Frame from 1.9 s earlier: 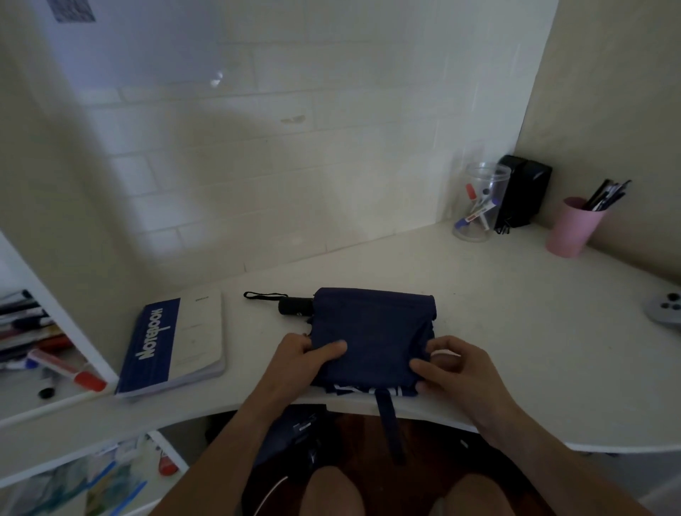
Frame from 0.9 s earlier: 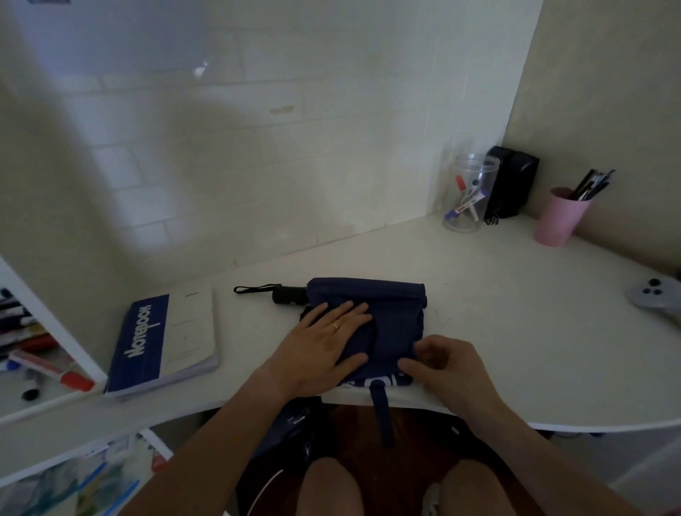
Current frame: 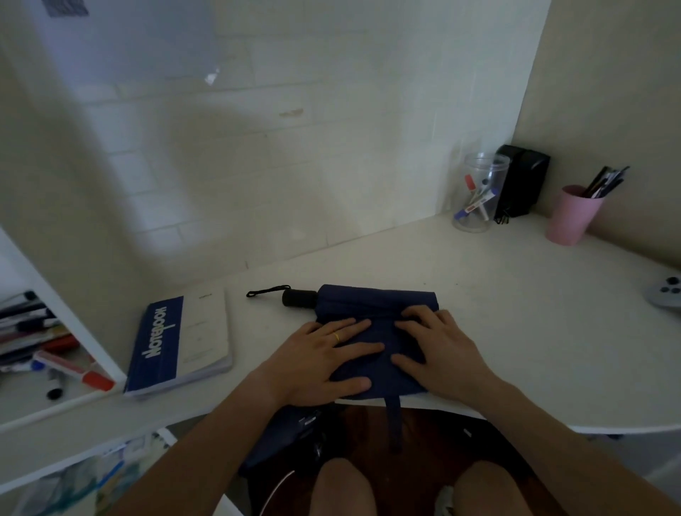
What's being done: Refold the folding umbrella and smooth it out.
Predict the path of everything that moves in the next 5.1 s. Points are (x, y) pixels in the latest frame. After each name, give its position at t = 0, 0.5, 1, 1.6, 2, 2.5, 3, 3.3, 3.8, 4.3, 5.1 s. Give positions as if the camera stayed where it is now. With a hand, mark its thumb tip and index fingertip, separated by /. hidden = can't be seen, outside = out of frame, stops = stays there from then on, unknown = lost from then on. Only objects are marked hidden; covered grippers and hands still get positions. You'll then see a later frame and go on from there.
navy folding umbrella: (375, 335) (375, 334) (375, 339) (375, 338) (376, 327) (374, 337) (375, 339) (377, 335) (371, 338) (375, 313) (377, 323)
left hand: (369, 379)/(382, 339) (369, 369)/(380, 332) (370, 375)/(383, 337) (370, 377)/(382, 339) (373, 377)/(384, 339) (372, 375)/(381, 338) (321, 306)/(325, 305) (346, 335)/(339, 313) (350, 378)/(324, 307) (351, 358)/(373, 323) (368, 372)/(358, 308)
right hand: (391, 355)/(394, 321) (381, 368)/(373, 321) (384, 289)/(388, 286) (395, 280)/(399, 290) (399, 275)/(397, 272) (394, 348)/(388, 319) (406, 368)/(394, 352) (407, 378)/(393, 373) (399, 334)/(399, 321) (395, 230)/(396, 236) (398, 368)/(392, 319)

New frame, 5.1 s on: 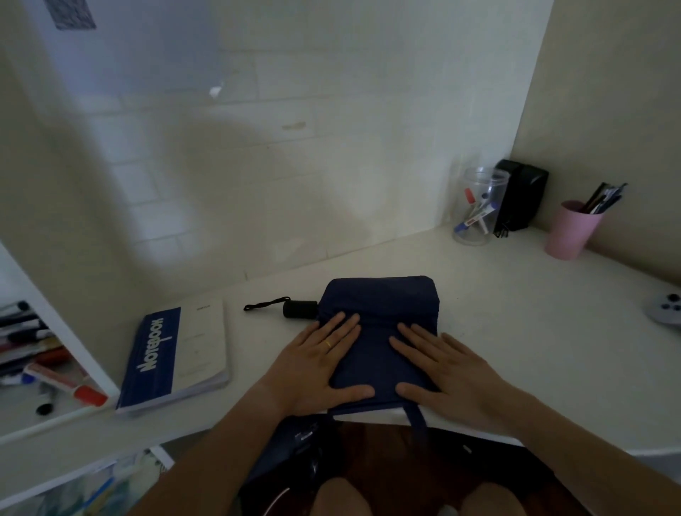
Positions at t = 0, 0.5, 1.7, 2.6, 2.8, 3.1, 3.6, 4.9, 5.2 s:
navy folding umbrella: (378, 338) (380, 335) (383, 347) (382, 348) (382, 349) (380, 352) (378, 351) (387, 350) (388, 354)
left hand: (369, 389)/(359, 322) (377, 390)/(374, 333) (343, 350)/(338, 339) (342, 347)/(349, 340) (343, 359)/(347, 344) (347, 378)/(343, 346) (373, 362)/(376, 329) (370, 378)/(372, 337) (373, 375)/(376, 350)
right hand: (399, 385)/(393, 334) (403, 275)/(416, 283) (435, 352)/(441, 325) (433, 343)/(442, 333) (428, 356)/(429, 355) (424, 348)/(421, 332) (388, 383)/(388, 335) (401, 327)/(400, 313) (405, 330)/(405, 319)

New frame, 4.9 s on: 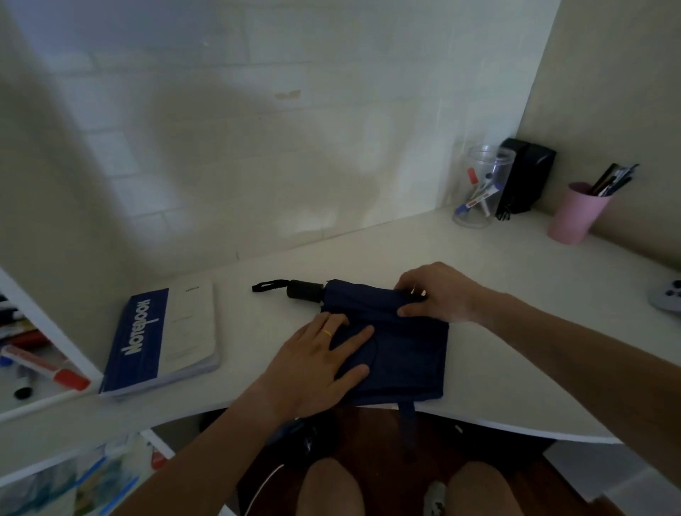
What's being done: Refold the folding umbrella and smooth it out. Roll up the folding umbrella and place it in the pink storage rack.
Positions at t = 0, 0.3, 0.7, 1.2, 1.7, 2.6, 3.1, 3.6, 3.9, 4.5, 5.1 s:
navy folding umbrella: (383, 335) (384, 339) (385, 341) (389, 341) (390, 337) (395, 344) (421, 350) (422, 357) (423, 350) (429, 355) (442, 260)
left hand: (365, 363)/(368, 322) (369, 361)/(372, 334) (361, 324)/(365, 301) (364, 325)/(361, 299) (368, 336)/(366, 301) (381, 350)/(379, 328) (412, 368)/(412, 335) (422, 368)/(418, 337) (420, 368)/(415, 316) (451, 384)/(424, 324) (495, 253)/(474, 251)
right hand: (398, 311)/(398, 297) (402, 314)/(403, 303) (406, 325)/(407, 311) (425, 329)/(410, 301) (430, 332)/(425, 315) (438, 431)/(455, 379) (446, 433)/(431, 418) (461, 336)/(460, 335) (459, 336)/(457, 332) (463, 366)/(444, 344) (425, 343)/(459, 281)

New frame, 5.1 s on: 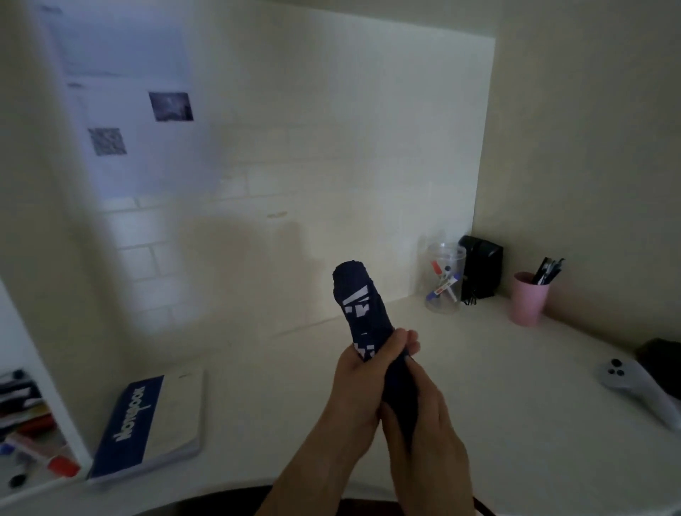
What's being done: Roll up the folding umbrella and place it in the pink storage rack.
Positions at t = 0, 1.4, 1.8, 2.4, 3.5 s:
navy folding umbrella: (378, 346) (367, 330) (396, 329) outside outside
left hand: (412, 340)/(405, 338) (418, 308)/(404, 333) (437, 357)/(408, 384) outside/(620, 504) outside
right hand: (368, 417)/(390, 363) (424, 425)/(416, 421) (469, 402)/(476, 381) outside outside

